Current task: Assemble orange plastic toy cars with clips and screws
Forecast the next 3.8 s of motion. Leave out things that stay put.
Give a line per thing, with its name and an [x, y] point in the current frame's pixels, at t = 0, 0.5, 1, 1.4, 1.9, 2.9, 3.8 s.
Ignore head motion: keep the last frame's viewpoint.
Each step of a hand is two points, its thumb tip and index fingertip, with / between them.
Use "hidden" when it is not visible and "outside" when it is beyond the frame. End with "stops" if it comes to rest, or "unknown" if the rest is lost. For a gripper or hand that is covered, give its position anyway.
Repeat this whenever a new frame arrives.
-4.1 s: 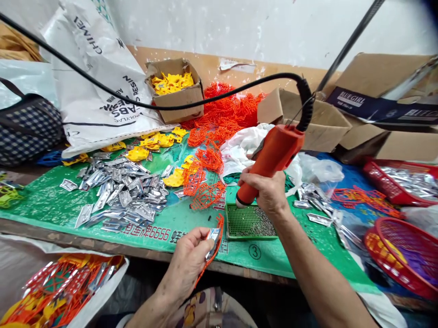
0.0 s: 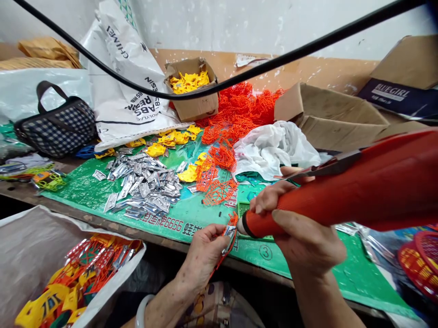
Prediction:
orange electric screwdriver: [349, 191] [347, 192] [355, 183] [297, 167] [290, 168] [354, 177] [318, 189]
orange toy car frame with silver clips: [229, 239] [228, 240] [227, 239] [222, 231] [225, 230] stops
left hand: [237, 237]/[235, 233] [239, 237]/[236, 236] [236, 233]/[234, 233] [227, 223]/[226, 224] [229, 222]/[227, 223] [226, 229]/[228, 232] [231, 226]/[229, 230]
right hand: [272, 209]/[286, 185] [264, 213]/[275, 188] [264, 207]/[271, 182] [257, 177]/[262, 179] [252, 180]/[258, 180] [277, 196]/[284, 193] [243, 213]/[250, 189]

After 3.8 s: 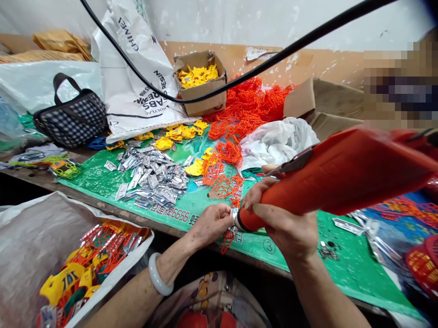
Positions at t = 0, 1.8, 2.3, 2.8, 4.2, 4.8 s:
orange electric screwdriver: [335, 177] hidden [328, 132] stops
orange toy car frame with silver clips: [231, 225] [225, 247] [182, 288] hidden hidden hidden
orange toy car frame: [225, 187] [225, 187] [225, 187] [225, 187] hidden [221, 210]
left hand: [236, 219]/[234, 222] [225, 233]/[222, 228] [166, 232]/[183, 241] [210, 268]/[211, 269] unknown

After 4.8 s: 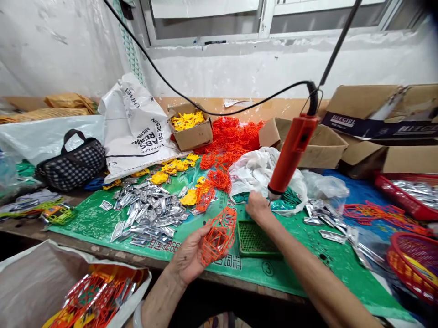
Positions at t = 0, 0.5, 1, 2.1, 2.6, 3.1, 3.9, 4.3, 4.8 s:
orange electric screwdriver: [292, 155] [292, 155] [292, 155] [292, 155] [291, 148] [276, 185] [270, 192] [269, 192] [287, 186]
orange toy car frame: [219, 236] [208, 231] [212, 231] [213, 238] [228, 259] [232, 264] [233, 265] stops
teal plastic car roof: hidden [220, 221] [226, 225] [225, 240] [230, 257] [233, 262] [235, 265] [235, 265] [237, 262]
left hand: [211, 226]/[217, 225] [203, 224]/[209, 222] [214, 229]/[216, 227] [231, 240]/[230, 228] [236, 258]/[236, 249] [238, 265]/[239, 261] [241, 267]/[240, 267] [241, 266]/[240, 266] [241, 261]/[238, 260]
right hand: [245, 201]/[249, 196] [221, 227]/[218, 214] [228, 234]/[224, 219] [231, 249]/[223, 230] [277, 161]/[278, 149] [249, 197]/[255, 194] [244, 205]/[248, 205] [243, 206]/[248, 204] [254, 199]/[257, 199]

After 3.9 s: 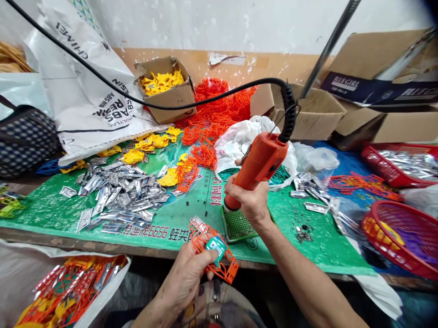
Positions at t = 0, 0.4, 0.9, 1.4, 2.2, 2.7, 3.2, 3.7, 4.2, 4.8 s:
orange electric screwdriver: [257, 169] [256, 169] [277, 162] hidden [305, 196] [331, 182] [285, 187] [283, 189] [284, 189] [288, 192]
left hand: [222, 250]/[222, 248] [222, 249]/[221, 247] [223, 244]/[220, 242] [225, 246]/[222, 248] [223, 245]/[222, 247] [221, 245]/[219, 248] [224, 250]/[222, 254] [225, 252]/[222, 254] [225, 249]/[223, 251] [218, 250]/[219, 239]
right hand: [226, 185]/[231, 185] [225, 187]/[231, 185] [238, 179]/[241, 179] [241, 224]/[255, 190] [222, 227]/[227, 213] [250, 207]/[257, 203] [242, 210]/[250, 209] [241, 211]/[249, 209] [241, 212]/[248, 211] [245, 208]/[253, 206]

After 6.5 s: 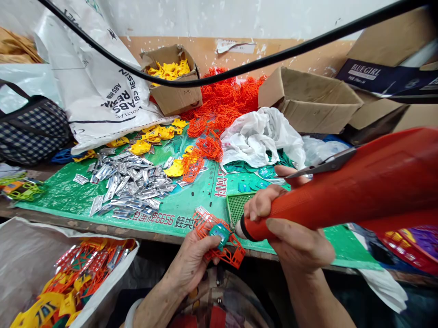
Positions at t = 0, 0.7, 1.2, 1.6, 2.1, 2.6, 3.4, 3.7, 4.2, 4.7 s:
orange electric screwdriver: [349, 189] [356, 189] [317, 173] [300, 178] [293, 178] [340, 176] [325, 185] [331, 188] [340, 166] [314, 97]
orange toy car frame: [220, 237] [219, 236] [212, 229] [213, 232] [215, 234] [219, 231] [218, 232] [217, 233] [212, 231] [176, 221]
teal plastic car roof: [220, 235] [220, 234] [213, 228] [214, 231] [216, 232] [220, 228] [219, 227] [219, 227] [213, 226] [177, 224]
left hand: [224, 236]/[223, 233] [225, 234]/[223, 236] [220, 228]/[216, 221] [221, 231]/[219, 223] [223, 231]/[220, 226] [222, 224]/[220, 223] [222, 224]/[221, 223] [223, 224]/[223, 225] [213, 221]/[214, 217] [176, 229]/[172, 218]
right hand: [263, 218]/[280, 179] [253, 220]/[258, 199] [255, 198]/[262, 195] [247, 200]/[254, 186] [244, 200]/[251, 194] [269, 204]/[282, 178] [250, 220]/[261, 179] [249, 225]/[263, 179] [250, 203]/[257, 189] [228, 193]/[233, 176]

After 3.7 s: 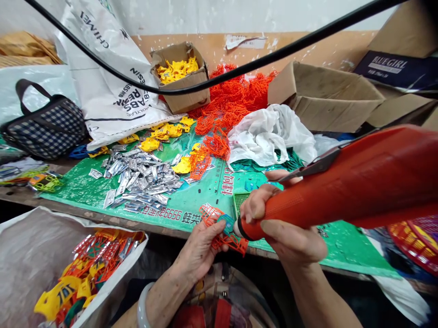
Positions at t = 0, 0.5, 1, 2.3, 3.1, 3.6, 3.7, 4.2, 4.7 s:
orange electric screwdriver: [349, 187] [360, 164] [331, 92] stops
orange toy car frame: [224, 230] [218, 227] [184, 216] [201, 214] [222, 212] [223, 219] [225, 219] [223, 220] [229, 210]
teal plastic car roof: [226, 224] [220, 222] [185, 219] hidden [221, 212] [224, 219] [224, 220] [223, 220] [225, 207]
silver side clip: hidden hidden hidden [211, 218] [226, 237] [230, 244] [231, 245] [225, 237] [219, 229]
left hand: [229, 221]/[229, 222] [220, 217]/[220, 214] [183, 223]/[180, 213] [202, 213]/[207, 205] [219, 241]/[232, 230] [222, 252]/[238, 238] [222, 252]/[238, 240] [221, 246]/[230, 249] [211, 230]/[218, 227]
right hand: [258, 223]/[273, 177] [259, 200]/[266, 187] [235, 191]/[241, 173] [206, 224]/[207, 207] [226, 239]/[227, 237] [232, 248]/[235, 247] [232, 249]/[235, 247] [232, 242]/[221, 234] [237, 231]/[235, 226]

